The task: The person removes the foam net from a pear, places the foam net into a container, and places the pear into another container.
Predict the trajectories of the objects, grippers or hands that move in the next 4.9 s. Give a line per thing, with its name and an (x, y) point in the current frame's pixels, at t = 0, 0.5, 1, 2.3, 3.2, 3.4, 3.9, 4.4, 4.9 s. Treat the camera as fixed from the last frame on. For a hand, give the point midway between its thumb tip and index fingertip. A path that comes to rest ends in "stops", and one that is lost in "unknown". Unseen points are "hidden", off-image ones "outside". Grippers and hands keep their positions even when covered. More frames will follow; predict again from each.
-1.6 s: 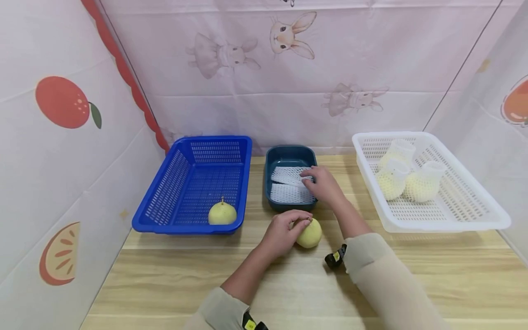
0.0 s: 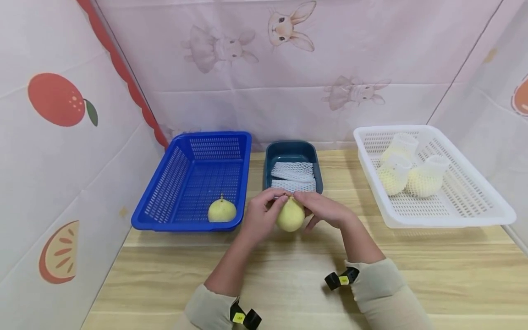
yellow pear: (290, 214) (288, 209) (288, 199) (268, 191) (187, 188) (187, 195) (194, 209) stops
left hand: (285, 196) (282, 190) (286, 188) (267, 180) (188, 178) (187, 186) (196, 200) (197, 202) (196, 197)
right hand: (286, 200) (281, 202) (285, 191) (266, 190) (235, 214) (230, 217) (231, 220) stops

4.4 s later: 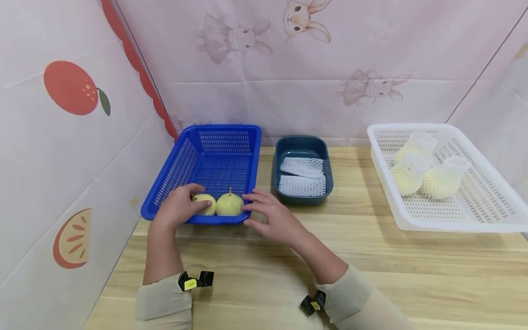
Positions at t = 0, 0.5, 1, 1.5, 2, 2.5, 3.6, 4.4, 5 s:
yellow pear: (441, 183) (441, 183) (441, 183) (441, 183) (441, 183) hidden (436, 185) (445, 181) (369, 211)
white foam net: (447, 176) (447, 176) (447, 176) (447, 176) (447, 176) (447, 176) (442, 177) (456, 176) (380, 208)
left hand: (205, 195) (205, 190) (217, 177) (294, 197) (302, 197) (301, 196) (301, 197) (307, 193) (321, 198)
right hand: (240, 216) (242, 216) (272, 207) (320, 197) (355, 190) (408, 163) (442, 166) (456, 166) (371, 198)

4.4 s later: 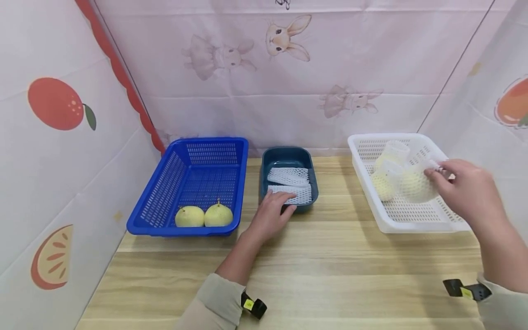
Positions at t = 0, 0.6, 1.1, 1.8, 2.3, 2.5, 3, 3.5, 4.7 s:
yellow pear: (417, 184) (351, 215) (309, 236) (297, 237) stops
white foam net: (422, 178) (354, 208) (309, 227) (297, 229) (299, 229) (301, 229) (303, 229) stops
left hand: (293, 200) (306, 205) (305, 207) (295, 215) (292, 217) (293, 216) (293, 214) (292, 220) (295, 223)
right hand: (427, 170) (352, 203) (305, 218) (290, 224) (297, 221) (299, 219) (301, 214) (300, 214) (301, 219)

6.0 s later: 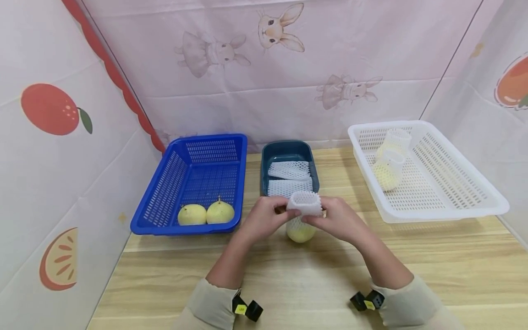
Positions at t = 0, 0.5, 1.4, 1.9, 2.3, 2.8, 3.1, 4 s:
white foam net: (304, 208) (303, 200) (293, 169) (291, 175) (287, 176) (283, 178) stops
left hand: (294, 213) (305, 204) (278, 167) (288, 175) (293, 186) (294, 189) (292, 191) (301, 198)
right hand: (298, 212) (302, 207) (307, 169) (299, 170) (294, 171) (293, 179) (295, 185) (296, 186)

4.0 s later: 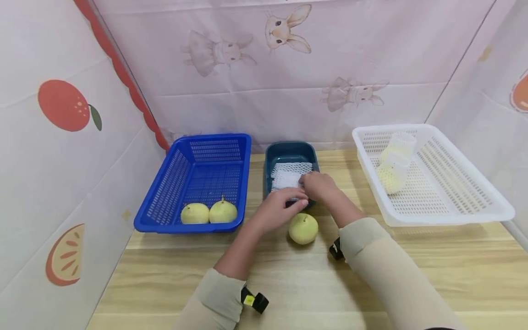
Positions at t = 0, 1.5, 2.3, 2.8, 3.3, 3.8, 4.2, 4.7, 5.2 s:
yellow pear: (303, 229) (297, 226) (286, 218) (288, 207) (287, 200) (276, 194) (236, 185) (176, 182) (179, 192)
left hand: (304, 200) (296, 211) (283, 198) (286, 193) (286, 192) (277, 186) (239, 176) (177, 171) (179, 186)
right hand: (299, 188) (297, 190) (279, 210) (282, 202) (283, 197) (272, 192) (241, 188) (219, 216) (219, 224)

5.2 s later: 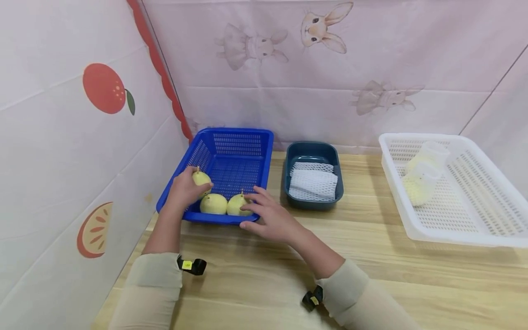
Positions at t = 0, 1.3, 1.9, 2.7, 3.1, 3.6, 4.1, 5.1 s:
pear in white foam net: (420, 186) (420, 186) (420, 186) (420, 186) (420, 186) (418, 184) (419, 183) (428, 172)
left hand: (200, 176) (201, 162) (257, 164) (307, 201) stops
right hand: (237, 217) (239, 217) (273, 211) (383, 186) (413, 171) (405, 176) (409, 180) (428, 168)

